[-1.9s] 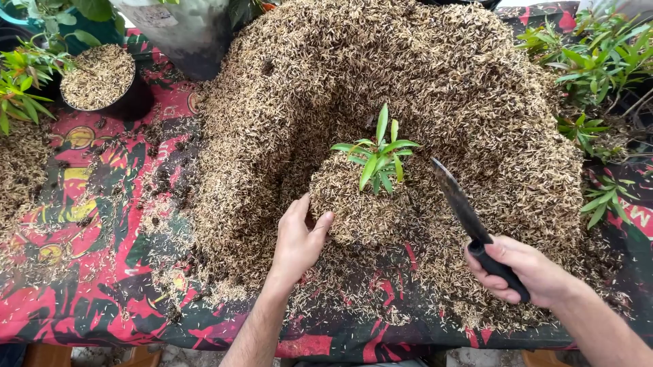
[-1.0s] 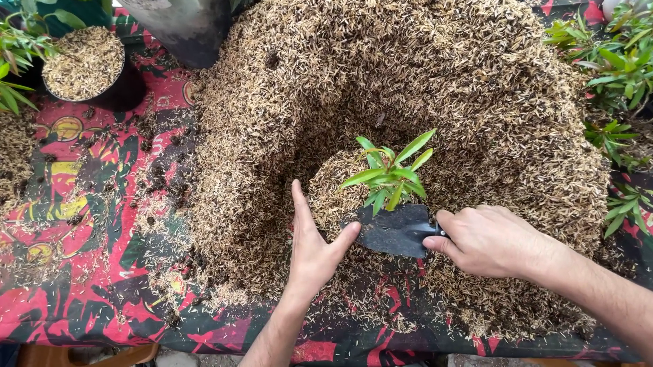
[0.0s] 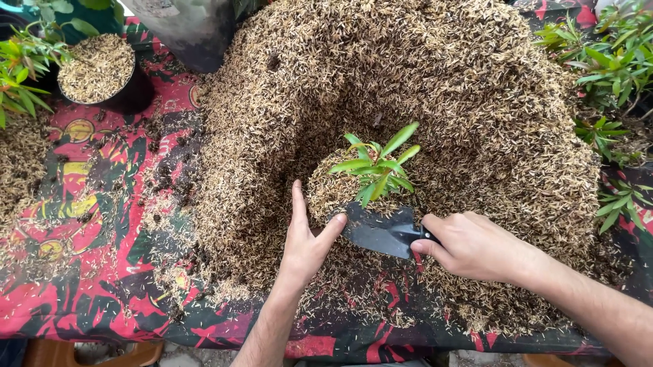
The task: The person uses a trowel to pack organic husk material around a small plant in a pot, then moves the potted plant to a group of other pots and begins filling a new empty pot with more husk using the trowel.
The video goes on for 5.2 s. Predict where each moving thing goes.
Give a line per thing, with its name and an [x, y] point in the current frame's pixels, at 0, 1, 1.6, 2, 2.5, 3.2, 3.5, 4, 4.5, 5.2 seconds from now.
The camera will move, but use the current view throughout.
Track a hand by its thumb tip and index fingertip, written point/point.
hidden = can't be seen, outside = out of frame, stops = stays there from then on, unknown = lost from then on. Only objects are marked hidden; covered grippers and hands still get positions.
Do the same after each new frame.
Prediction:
black garden trowel: [396, 232] [400, 240] [442, 247] [409, 235] [408, 237] [406, 230] [404, 228] [403, 229] [457, 257] [416, 225]
husk-filled pot with small green plant: [357, 192] [356, 198] [357, 204] [354, 198] [359, 199] [359, 190] [361, 189] [361, 191] [363, 203] [365, 196]
left hand: [343, 217]/[292, 179] [307, 218]/[299, 202] [311, 196]/[314, 176] [340, 205]/[292, 172] [355, 221]/[290, 181] [356, 213]/[285, 166] [353, 212]/[293, 170] [351, 210]/[292, 168] [331, 221]/[313, 195] [367, 223]/[301, 176]
right hand: [413, 241]/[435, 248] [424, 251]/[444, 259] [468, 260]/[497, 254] [430, 244]/[461, 236] [425, 244]/[452, 244] [424, 239]/[452, 245] [420, 233]/[448, 243] [415, 235]/[446, 243] [482, 273]/[492, 259] [437, 231]/[462, 224]

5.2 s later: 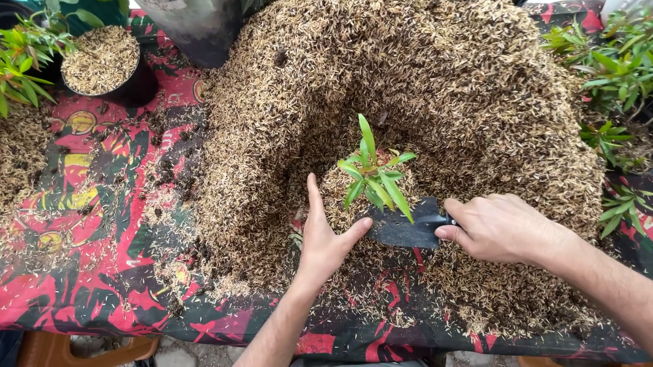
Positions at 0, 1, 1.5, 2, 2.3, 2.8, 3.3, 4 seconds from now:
black garden trowel: [417, 223] [424, 225] [417, 221] [450, 222] [445, 212] [419, 208] [414, 209] [415, 214]
left hand: [370, 220]/[306, 174] [372, 218]/[301, 173] [370, 214]/[306, 172] [344, 216]/[320, 197] [329, 187]/[326, 168] [372, 196]/[311, 152] [369, 198]/[314, 154] [368, 199]/[316, 156]
right hand: [438, 229]/[463, 223] [442, 233]/[463, 229] [435, 226]/[462, 230] [473, 240]/[481, 240] [470, 228]/[487, 234] [435, 216]/[459, 217] [432, 214]/[455, 216] [433, 221]/[455, 226]

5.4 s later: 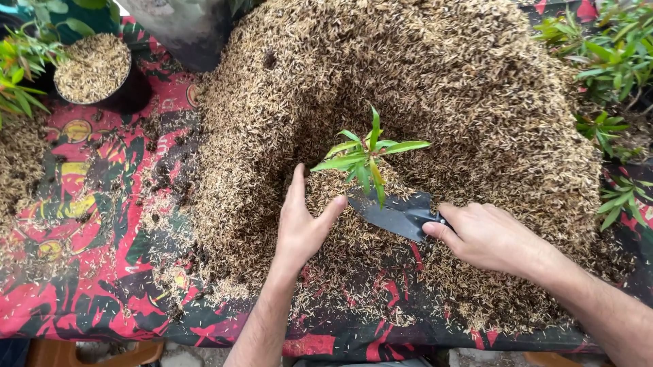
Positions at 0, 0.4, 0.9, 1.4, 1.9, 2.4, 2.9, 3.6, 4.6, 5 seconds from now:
black garden trowel: [407, 217] [402, 216] [400, 210] [395, 217] [402, 222] [461, 224] [406, 201] [402, 201] [388, 202] [449, 220]
husk-filled pot with small green plant: [358, 197] [354, 188] [356, 185] [358, 183] [360, 185] [355, 188] [353, 174] [356, 179] [352, 175] [351, 184]
left hand: [343, 197]/[297, 163] [349, 202]/[300, 158] [349, 195]/[301, 151] [345, 201]/[302, 160] [327, 204]/[301, 186] [308, 183]/[313, 172] [349, 182]/[300, 146] [350, 186]/[299, 148] [336, 183]/[297, 159] [311, 198]/[312, 187]
right hand: [426, 226]/[447, 234] [419, 226]/[442, 229] [413, 219]/[437, 234] [409, 223]/[437, 237] [423, 234]/[446, 250] [482, 243]/[508, 262] [425, 210]/[452, 217] [422, 212]/[439, 219] [403, 209]/[429, 222] [467, 237]/[488, 253]

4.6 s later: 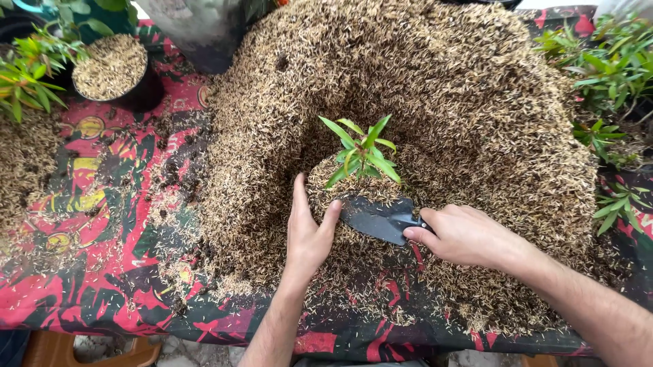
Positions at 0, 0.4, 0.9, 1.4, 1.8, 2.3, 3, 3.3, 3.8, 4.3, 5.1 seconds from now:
black garden trowel: [390, 220] [451, 240] [415, 241] [404, 235] [401, 231] [401, 229] [409, 234] [450, 269] [435, 245] [401, 220] [402, 225]
husk-filled pot with small green plant: [354, 193] [353, 200] [355, 196] [363, 196] [361, 197] [361, 195] [357, 200] [353, 206] [350, 198] [345, 188] [345, 192]
left hand: [338, 200]/[299, 174] [312, 214]/[313, 201] [332, 181]/[307, 149] [355, 216]/[312, 161] [354, 213]/[315, 159] [352, 208]/[310, 159] [301, 207]/[293, 186] [332, 244]/[303, 222] [304, 193]/[301, 173] [348, 215]/[283, 178] [346, 220]/[286, 182]
right hand: [405, 229]/[431, 243] [470, 259]/[491, 276] [435, 253]/[453, 254] [420, 242]/[448, 248] [417, 236]/[444, 249] [413, 234]/[444, 250] [429, 249]/[451, 253] [470, 282]/[490, 284] [458, 256]/[480, 260] [422, 221]/[447, 229] [424, 228]/[449, 231]

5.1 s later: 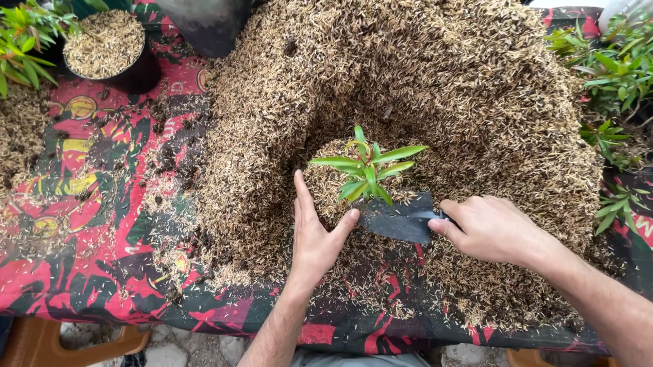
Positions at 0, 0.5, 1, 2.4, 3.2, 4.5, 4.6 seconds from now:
black garden trowel: [410, 219] [406, 214] [406, 213] [422, 217] [421, 203] [445, 214] [433, 207]
left hand: [356, 212]/[295, 172] [352, 208]/[300, 167] [352, 209]/[291, 169] [369, 206]/[307, 161] [366, 193]/[307, 154] [315, 187]/[317, 165] [316, 177]/[312, 155]
right hand: [432, 222]/[457, 227] [427, 216]/[452, 223] [427, 218]/[445, 231] [439, 220]/[463, 228] [437, 205]/[457, 226] [465, 230]/[487, 252] [456, 222]/[469, 244]

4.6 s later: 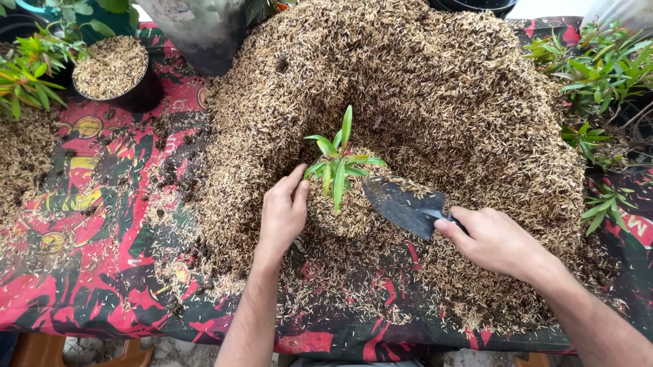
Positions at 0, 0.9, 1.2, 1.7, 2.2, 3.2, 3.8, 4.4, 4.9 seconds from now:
black garden trowel: [417, 210] [397, 198] [397, 192] [394, 193] [424, 217] [396, 201] [399, 195] [393, 191] [421, 215]
left hand: [304, 184]/[302, 164] [356, 192]/[295, 161] [355, 185]/[295, 154] [356, 184]/[300, 153] [309, 214]/[301, 199] [354, 196]/[302, 160] [355, 193]/[301, 157] [357, 186]/[305, 151] [306, 212]/[297, 196]
right hand: [440, 223]/[454, 245] [410, 200]/[432, 219] [409, 199]/[433, 217] [404, 199]/[425, 216] [451, 236]/[466, 259] [408, 200]/[431, 224] [411, 200]/[432, 222] [400, 199]/[424, 210] [444, 230]/[457, 253]

